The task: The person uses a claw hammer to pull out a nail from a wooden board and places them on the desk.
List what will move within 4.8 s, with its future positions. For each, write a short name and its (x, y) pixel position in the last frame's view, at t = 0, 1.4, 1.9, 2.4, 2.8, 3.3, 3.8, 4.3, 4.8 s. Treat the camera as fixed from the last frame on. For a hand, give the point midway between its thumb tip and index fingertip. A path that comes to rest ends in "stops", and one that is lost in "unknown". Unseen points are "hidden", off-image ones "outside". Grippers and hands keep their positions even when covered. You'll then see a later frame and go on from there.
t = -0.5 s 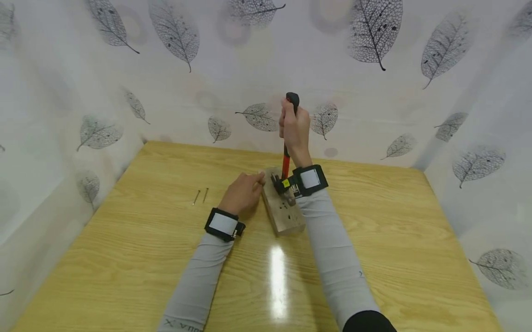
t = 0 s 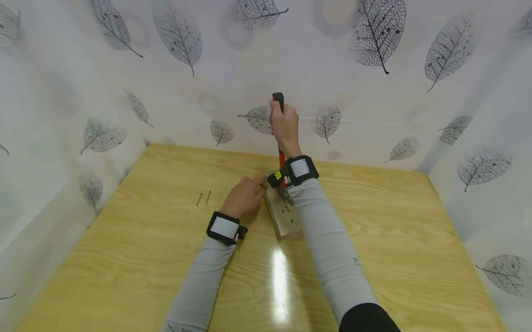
claw hammer with red and black handle: (281, 152) (303, 170) (316, 182) (334, 192) (343, 200) (345, 201) (338, 201) (339, 199) (347, 198)
thin metal nail: hidden hidden hidden hidden (292, 190) (238, 174) hidden hidden hidden
left hand: (267, 189) (267, 187) (268, 188) (285, 183) (291, 193) (240, 177) (214, 192) (215, 199) (234, 182)
right hand: (272, 109) (317, 143) (336, 170) (357, 173) (368, 182) (370, 179) (362, 178) (361, 176) (371, 175)

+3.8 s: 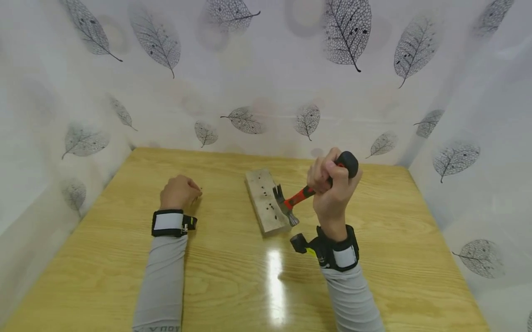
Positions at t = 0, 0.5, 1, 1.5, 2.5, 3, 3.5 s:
claw hammer with red and black handle: (307, 192) (308, 190) (315, 189) (326, 190) (346, 207) (337, 208) (332, 209)
left hand: (198, 192) (199, 199) (217, 182) (258, 184) (260, 190) stops
right hand: (327, 169) (328, 167) (336, 166) (347, 162) (353, 155) (339, 157) (333, 165)

